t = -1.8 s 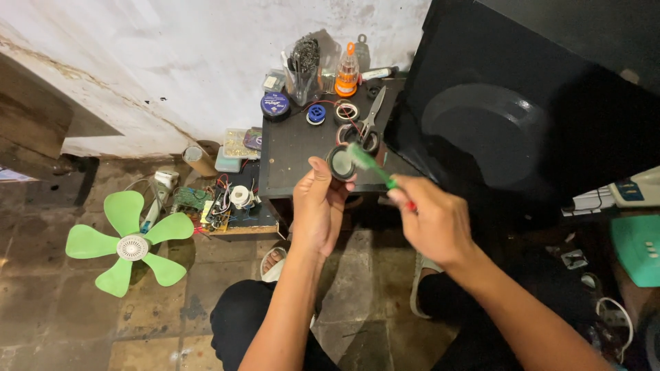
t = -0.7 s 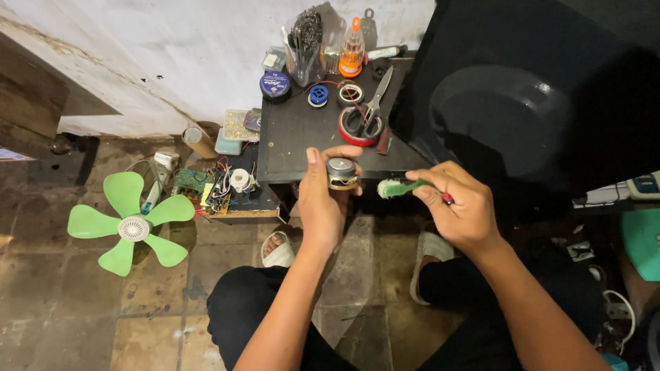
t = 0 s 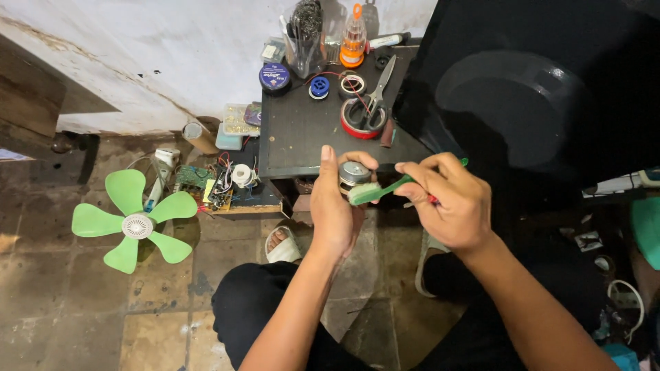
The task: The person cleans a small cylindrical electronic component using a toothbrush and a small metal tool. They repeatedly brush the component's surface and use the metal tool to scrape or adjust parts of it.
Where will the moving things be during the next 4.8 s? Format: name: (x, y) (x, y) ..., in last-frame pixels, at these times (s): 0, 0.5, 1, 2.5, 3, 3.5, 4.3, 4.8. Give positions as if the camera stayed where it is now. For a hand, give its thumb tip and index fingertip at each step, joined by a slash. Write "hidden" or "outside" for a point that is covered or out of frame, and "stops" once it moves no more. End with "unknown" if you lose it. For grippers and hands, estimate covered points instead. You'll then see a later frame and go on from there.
small round metal speaker component: (355, 177) (352, 179) (341, 173) (355, 180) (351, 180) (362, 194) (369, 193) (369, 192)
green toothbrush: (402, 182) (432, 159) (411, 174) (317, 149) (326, 147) stops
left hand: (322, 148)/(373, 164) (321, 147)/(373, 139) (308, 147)/(362, 132) (313, 151)/(379, 150) (331, 147)/(375, 164) (343, 157)/(378, 191) (347, 159)/(384, 189) (348, 159)/(383, 190)
right hand: (402, 181)/(399, 168) (437, 159)/(431, 148) (414, 174)/(409, 162) (333, 160)/(334, 146) (393, 137)/(379, 138) (400, 219)/(383, 210) (400, 218)/(382, 199) (396, 214)/(381, 198)

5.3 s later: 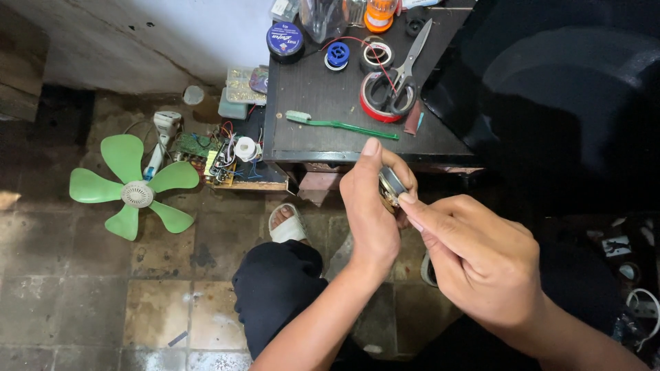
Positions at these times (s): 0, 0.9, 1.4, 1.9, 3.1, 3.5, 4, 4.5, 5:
left hand: (371, 145)/(407, 188) (374, 147)/(407, 190) (371, 146)/(406, 187) (366, 145)/(409, 185) (387, 136)/(422, 192) stops
right hand: (422, 217)/(407, 200) (418, 216)/(404, 199) (414, 216)/(404, 199) (413, 218)/(403, 197) (428, 202)/(412, 197) stops

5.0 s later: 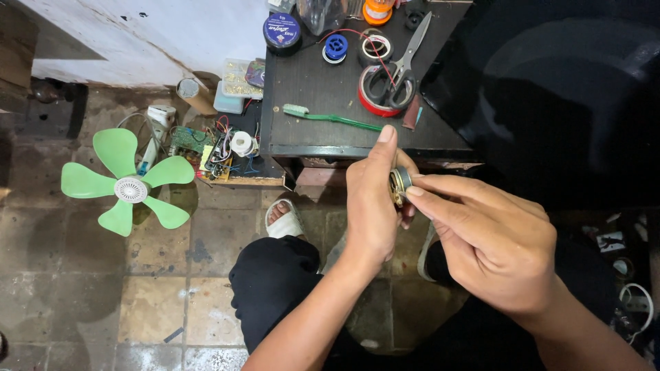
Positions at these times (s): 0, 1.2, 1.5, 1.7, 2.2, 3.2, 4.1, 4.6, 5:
left hand: (388, 130)/(418, 189) (375, 134)/(417, 191) (361, 139)/(413, 184) (358, 142)/(413, 183) (352, 153)/(405, 180) (360, 155)/(403, 183) stops
right hand: (427, 200)/(411, 193) (433, 211)/(417, 200) (426, 213)/(412, 205) (425, 210)/(412, 202) (421, 216)/(407, 203) (415, 214)/(402, 199) (428, 219)/(407, 201) stops

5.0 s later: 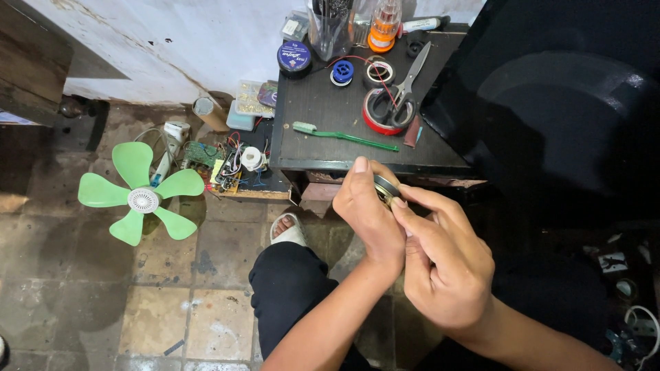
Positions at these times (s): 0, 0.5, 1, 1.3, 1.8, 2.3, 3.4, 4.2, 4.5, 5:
left hand: (360, 165)/(398, 190) (359, 165)/(400, 189) (354, 160)/(399, 191) (356, 161)/(400, 190) (357, 157)/(400, 190) (357, 155)/(399, 188) (369, 146)/(400, 187) (374, 146)/(410, 184) (375, 145)/(416, 182) (373, 142)/(415, 179)
right hand: (416, 224)/(399, 205) (414, 221)/(398, 202) (416, 225)/(399, 206) (416, 225)/(399, 204) (417, 223)/(401, 205) (418, 219)/(398, 200) (421, 206)/(414, 191) (427, 209)/(420, 195) (429, 206)/(422, 195) (425, 202)/(419, 189)

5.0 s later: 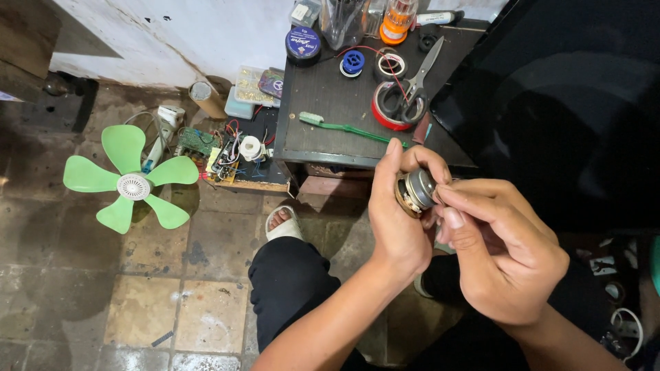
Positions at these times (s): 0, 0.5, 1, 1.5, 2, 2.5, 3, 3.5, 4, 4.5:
small round metal speaker component: (416, 193) (418, 192) (422, 190) (422, 193) (421, 184) (419, 181) (424, 180) (428, 175) stops
left hand: (395, 143)/(439, 185) (397, 142)/(443, 184) (391, 141)/(450, 178) (399, 171)/(447, 176) (402, 177)/(447, 161) (397, 175)/(443, 160) (395, 169)/(440, 161) (398, 170)/(443, 156) (409, 173)/(448, 159) (404, 172)/(442, 157)
right hand: (449, 210)/(444, 196) (451, 208)/(446, 194) (455, 208)/(452, 192) (461, 216)/(453, 207) (461, 218)/(450, 204) (462, 212)/(457, 203) (458, 209)/(451, 201) (462, 212)/(455, 205) (463, 210)/(455, 201) (460, 212)/(453, 199)

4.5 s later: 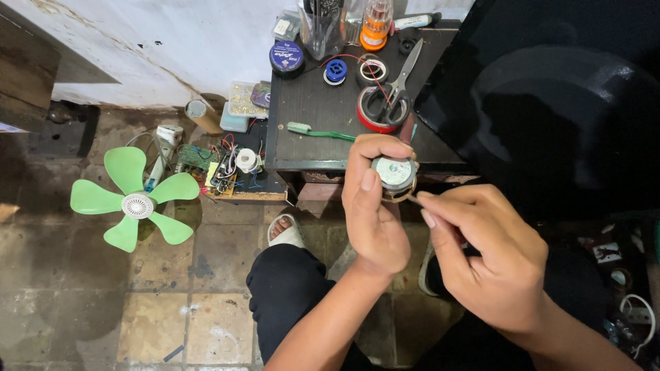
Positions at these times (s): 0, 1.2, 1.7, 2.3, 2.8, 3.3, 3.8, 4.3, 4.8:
small round metal speaker component: (394, 176) (463, 192) (484, 182) (474, 182) (474, 186) (473, 187) (483, 185) (480, 191) (477, 196)
left hand: (366, 175)/(405, 157) (443, 167)/(473, 143) (465, 195)/(472, 186) (452, 194)/(454, 189) (459, 194)/(452, 198) (453, 191)/(449, 199) (459, 203)/(467, 196) (462, 209)/(472, 204) (462, 212)/(465, 212)
right hand: (430, 209)/(422, 197) (470, 222)/(464, 165) (477, 206)/(488, 154) (463, 204)/(475, 155) (465, 210)/(473, 159) (466, 209)/(475, 160) (482, 208)/(484, 159) (482, 217)/(478, 170) (477, 220)/(474, 172)

